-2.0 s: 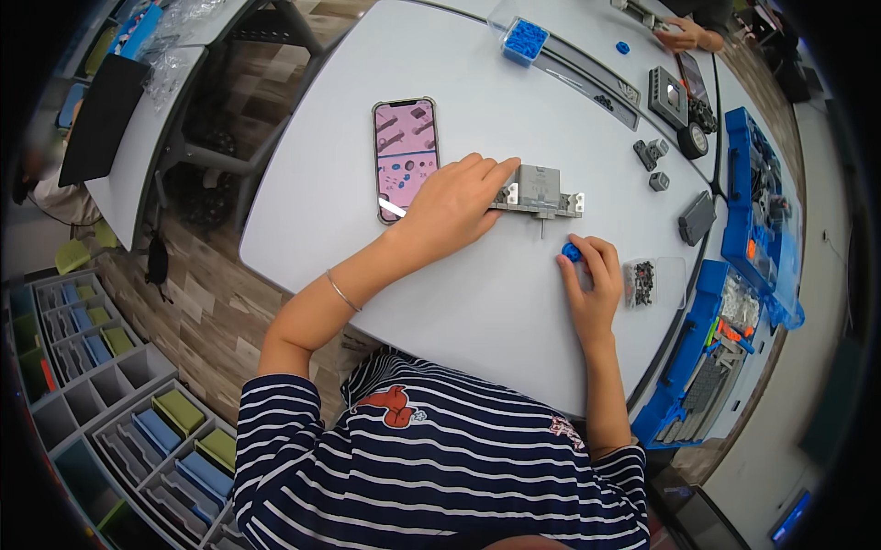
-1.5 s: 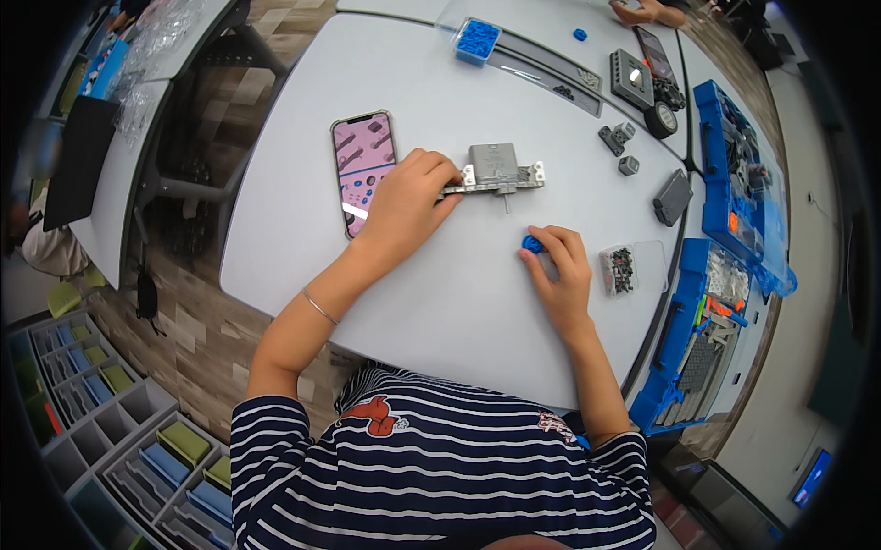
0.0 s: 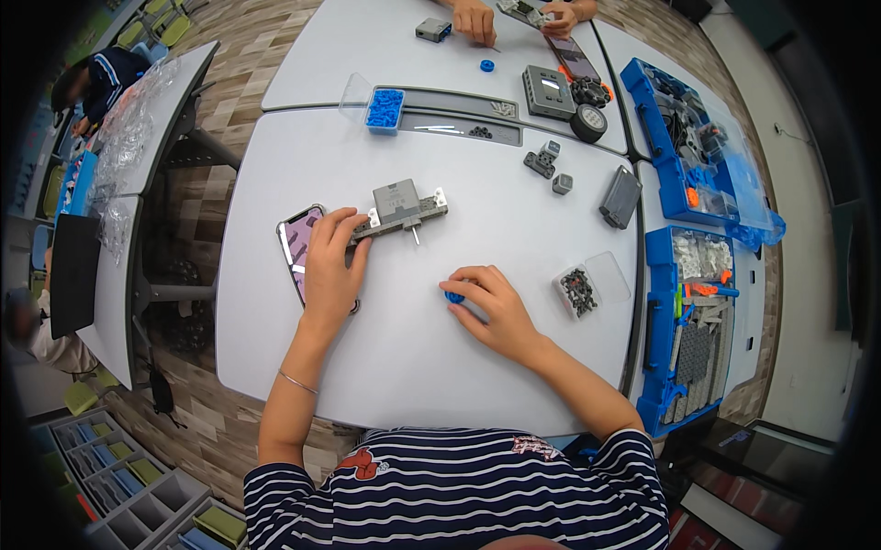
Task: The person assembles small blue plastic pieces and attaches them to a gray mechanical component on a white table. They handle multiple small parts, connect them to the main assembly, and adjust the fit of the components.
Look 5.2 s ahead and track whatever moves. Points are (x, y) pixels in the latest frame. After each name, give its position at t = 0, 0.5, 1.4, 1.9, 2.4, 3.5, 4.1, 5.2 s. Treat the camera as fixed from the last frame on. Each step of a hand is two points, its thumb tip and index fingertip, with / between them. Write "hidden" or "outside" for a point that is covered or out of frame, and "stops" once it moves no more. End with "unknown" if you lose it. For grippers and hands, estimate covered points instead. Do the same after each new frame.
small blue gear: (453, 294) (455, 297) (455, 297) (454, 298) (455, 298) (462, 294) (453, 284) (430, 275)
left hand: (366, 241)/(363, 219) (365, 242)/(363, 222) (368, 245)/(366, 225) (367, 242)/(365, 221) (368, 243)/(366, 223) (382, 240)/(374, 208) (441, 295)/(444, 262) (430, 289)/(430, 265)
right hand: (455, 307)/(445, 288) (455, 309)/(445, 290) (455, 310)/(446, 292) (455, 311)/(446, 293) (455, 311)/(446, 292) (462, 305)/(455, 284) (453, 293)/(449, 273) (460, 273)/(476, 252)

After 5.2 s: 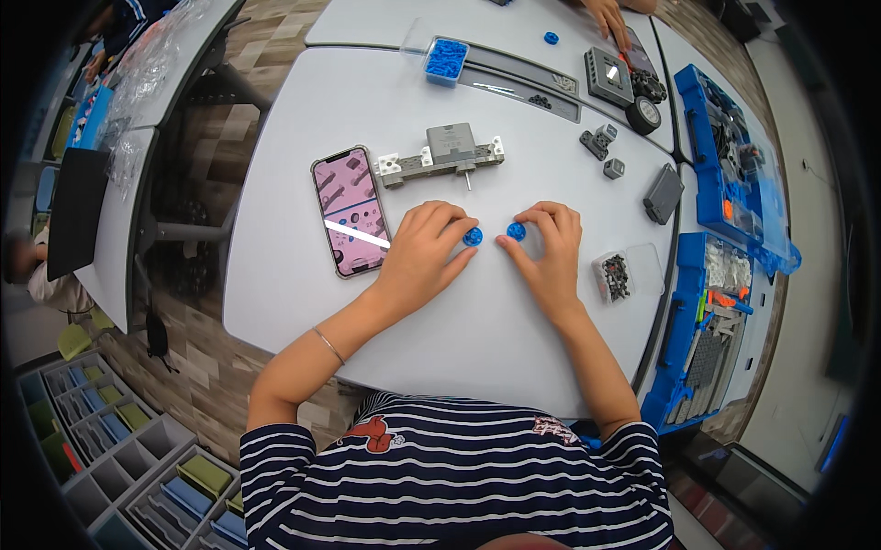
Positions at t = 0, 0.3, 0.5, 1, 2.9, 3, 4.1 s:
right hand: (501, 240)/(520, 220) (505, 241)/(520, 223) (510, 240)/(522, 222) (517, 237)/(526, 220) (524, 97)/(522, 89) (527, 94)/(525, 88) (458, 64)/(465, 61)

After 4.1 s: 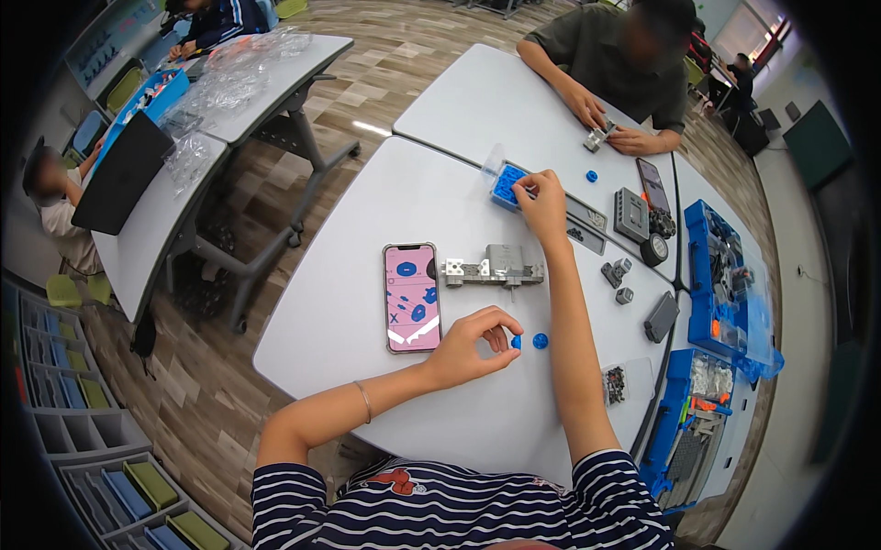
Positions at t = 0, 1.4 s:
left hand: (514, 355)/(518, 335) (489, 344)/(501, 323)
right hand: (514, 187)/(520, 185) (498, 354)/(503, 348)

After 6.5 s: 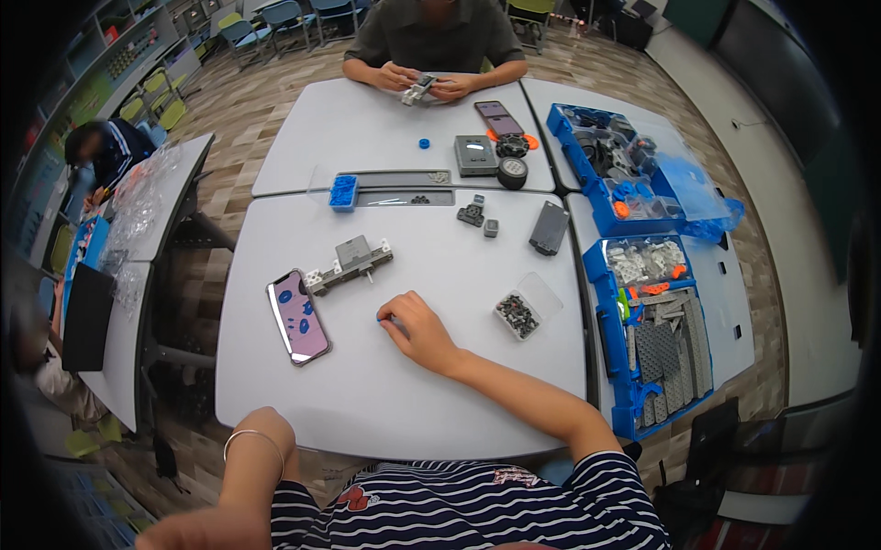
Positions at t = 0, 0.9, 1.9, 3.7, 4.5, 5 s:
tiny blue connector pin: hidden (423, 288) (399, 304) (396, 317) stops
right hand: (386, 324)/(386, 319) (424, 290)/(423, 287) (402, 305)/(402, 297) (402, 317)/(397, 311) stops

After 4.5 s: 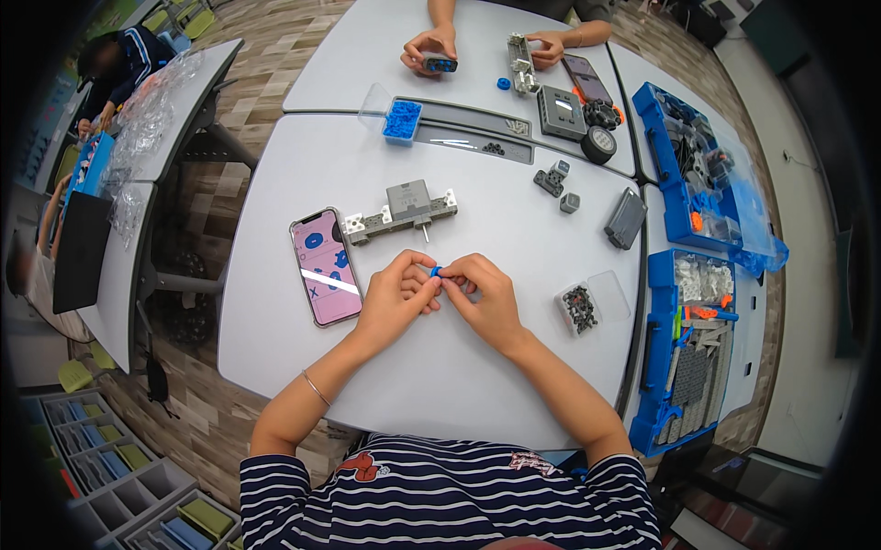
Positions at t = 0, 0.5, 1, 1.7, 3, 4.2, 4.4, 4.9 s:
gray motor with blue pins: (439, 63) (439, 63) (439, 63) (439, 63) (446, 64) (441, 102) (432, 146) (453, 158)
gray perforated beam with white connectors: (522, 65) (522, 65) (522, 65) (522, 65) (513, 66) (526, 171) (520, 202) (517, 230)
left hand: (438, 280)/(434, 270) (437, 281)/(437, 270) (440, 282)/(438, 270) (439, 282)/(439, 268) (441, 67)/(433, 55) (474, 142)/(466, 76) (450, 173)/(447, 147) (429, 183)/(470, 171)
right hand: (448, 282)/(447, 275) (449, 284)/(446, 275) (450, 284)/(446, 276) (451, 286)/(446, 275) (508, 64)/(517, 71) (534, 195)/(509, 155) (526, 244)/(500, 181) (514, 282)/(492, 199)

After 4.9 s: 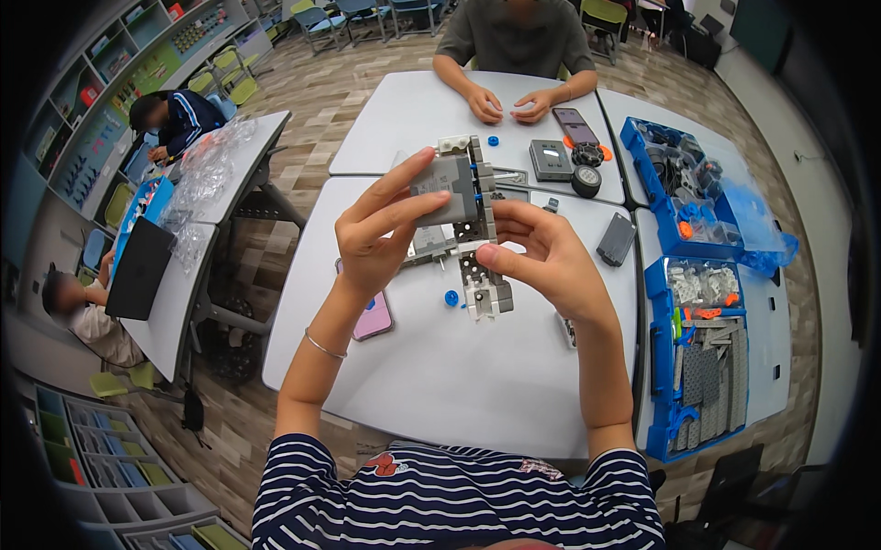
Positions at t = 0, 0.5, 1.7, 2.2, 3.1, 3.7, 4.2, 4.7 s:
gray motor with blue pins: (440, 191) (433, 197) (451, 207) (450, 229) (448, 280) (451, 272) (450, 306) (453, 301)
gray perforated beam with white connectors: (478, 227) (469, 228) (494, 231) (497, 244) (481, 244) (464, 224) (470, 253) (470, 248)
left hand: (427, 210)/(445, 194) (405, 231)/(428, 175) (456, 257)/(417, 170) (467, 293)/(427, 197) (489, 334)/(430, 219) (490, 303)/(422, 217) (476, 312)/(413, 258) (475, 322)/(418, 249)
right hand: (473, 255)/(467, 214) (461, 260)/(465, 212) (499, 251)/(482, 226) (502, 262)/(477, 239) (491, 293)/(489, 214) (468, 308)/(464, 235) (461, 333)/(457, 278) (460, 340)/(456, 285)

